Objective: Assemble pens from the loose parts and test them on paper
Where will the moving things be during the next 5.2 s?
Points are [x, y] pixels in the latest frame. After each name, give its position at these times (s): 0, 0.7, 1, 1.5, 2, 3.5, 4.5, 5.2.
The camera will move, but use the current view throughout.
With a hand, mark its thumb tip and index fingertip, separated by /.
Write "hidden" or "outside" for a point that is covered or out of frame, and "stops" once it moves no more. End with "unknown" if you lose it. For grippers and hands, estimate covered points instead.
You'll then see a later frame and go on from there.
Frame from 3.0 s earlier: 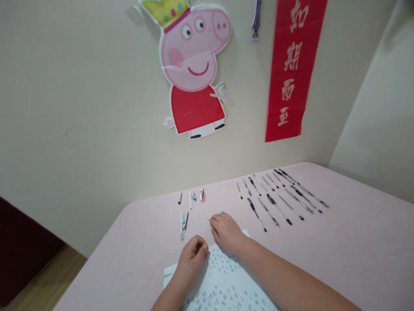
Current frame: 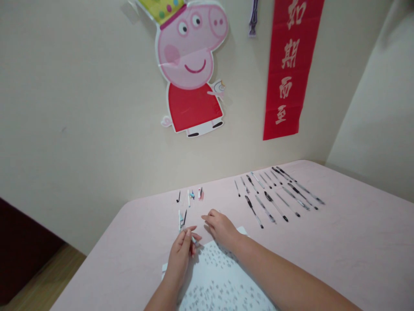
white patterned pen barrel: [193, 240] [193, 236] [194, 236] [195, 245] [199, 249] [197, 246] [197, 248] [198, 244]
small black pen plunger: hidden hidden hidden hidden hidden [217, 218] [219, 217] [205, 225]
left hand: [192, 230]/[196, 228] [191, 230]/[195, 229] [191, 230]/[196, 228] [196, 233]/[204, 233] [204, 237]/[207, 248] [201, 235]/[205, 240] [197, 233]/[204, 238] [197, 233]/[204, 238]
right hand: [207, 223]/[200, 219] [210, 221]/[202, 220] [210, 220]/[202, 219] [202, 219]/[203, 220] [198, 228]/[199, 228] [216, 210]/[210, 212] [217, 219]/[213, 220] [205, 222]/[200, 222]

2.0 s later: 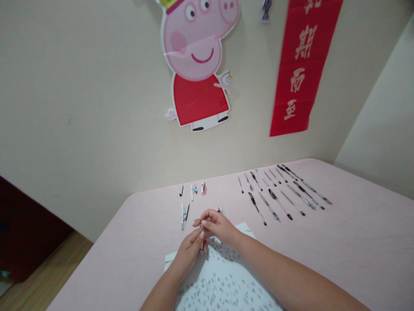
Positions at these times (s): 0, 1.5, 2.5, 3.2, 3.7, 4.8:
small black pen plunger: hidden [220, 213] [222, 212] [207, 219] [206, 219] [202, 224]
left hand: [206, 231]/[210, 241] [204, 229]/[208, 233] [200, 227]/[206, 232] [200, 227]/[206, 232] [202, 228]/[208, 233] [204, 229]/[210, 235]
right hand: [201, 221]/[202, 222] [219, 205]/[213, 207] [219, 213]/[216, 215] [208, 216]/[203, 216] [206, 214]/[205, 213] [202, 220]/[201, 221]

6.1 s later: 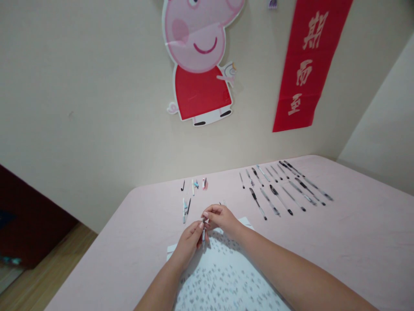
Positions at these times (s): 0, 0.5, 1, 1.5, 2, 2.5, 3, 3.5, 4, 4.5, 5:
black ink refill: [220, 204] [220, 204] [222, 207] [219, 210] [215, 202] [217, 200] [209, 209] [206, 215] stops
right hand: [203, 214]/[204, 217] [224, 201]/[223, 203] [226, 205]/[221, 205] [221, 211]/[219, 207] [216, 205]/[215, 206] [213, 199]/[215, 205] [206, 208]/[211, 213] [204, 214]/[207, 219] [226, 201]/[221, 201] [225, 207]/[221, 206] [222, 206]/[218, 207]

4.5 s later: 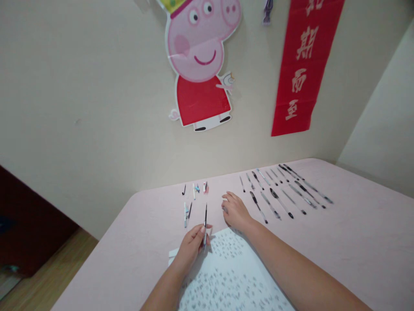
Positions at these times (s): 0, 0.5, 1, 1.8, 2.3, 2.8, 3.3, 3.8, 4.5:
translucent pen grip section: hidden hidden hidden hidden hidden hidden hidden [229, 205] [219, 198]
right hand: [226, 211]/[222, 209] [223, 210]/[219, 211] [218, 201]/[217, 197] [215, 201]/[214, 196] [213, 204]/[212, 198] [212, 208]/[210, 201] [229, 197]/[225, 196] [232, 208]/[229, 202] [221, 196]/[220, 192]

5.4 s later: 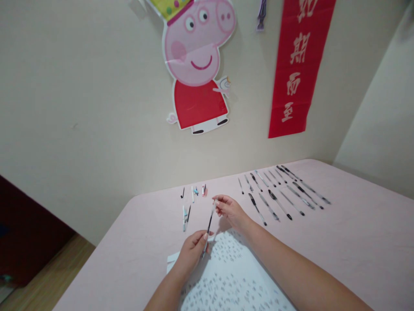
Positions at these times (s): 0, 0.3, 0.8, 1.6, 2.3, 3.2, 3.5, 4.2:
translucent pen grip section: [214, 206] [211, 211] [209, 218] [209, 220] stops
right hand: [215, 203]/[213, 199] [212, 207]/[210, 205] [208, 213]/[207, 210] [209, 211]/[208, 212] [211, 209]/[208, 213] [210, 209]/[208, 214] [210, 209]/[207, 213] [209, 210]/[212, 217]

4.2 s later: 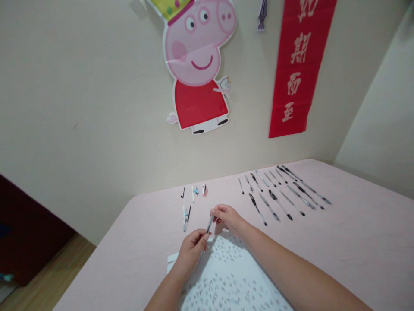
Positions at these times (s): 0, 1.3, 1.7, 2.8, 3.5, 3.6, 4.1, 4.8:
white patterned pen barrel: [205, 240] [205, 240] [206, 239] [204, 238] [200, 232] [198, 232] [203, 239] [210, 228]
translucent pen grip section: [211, 221] [210, 222] [211, 223] [208, 223] [202, 215] [200, 215] [207, 220] [212, 216]
left hand: [211, 233]/[212, 236] [211, 233]/[209, 240] [211, 235]/[209, 241] [207, 237]/[205, 242] [202, 230]/[203, 236] [201, 229]/[202, 235] [201, 229]/[205, 240] [204, 237]/[204, 239]
right hand: [209, 210]/[212, 217] [210, 211]/[205, 214] [208, 212]/[208, 218] [208, 212]/[205, 217] [210, 212]/[206, 209] [210, 218]/[203, 208] [211, 227]/[200, 217] [216, 220]/[209, 214]

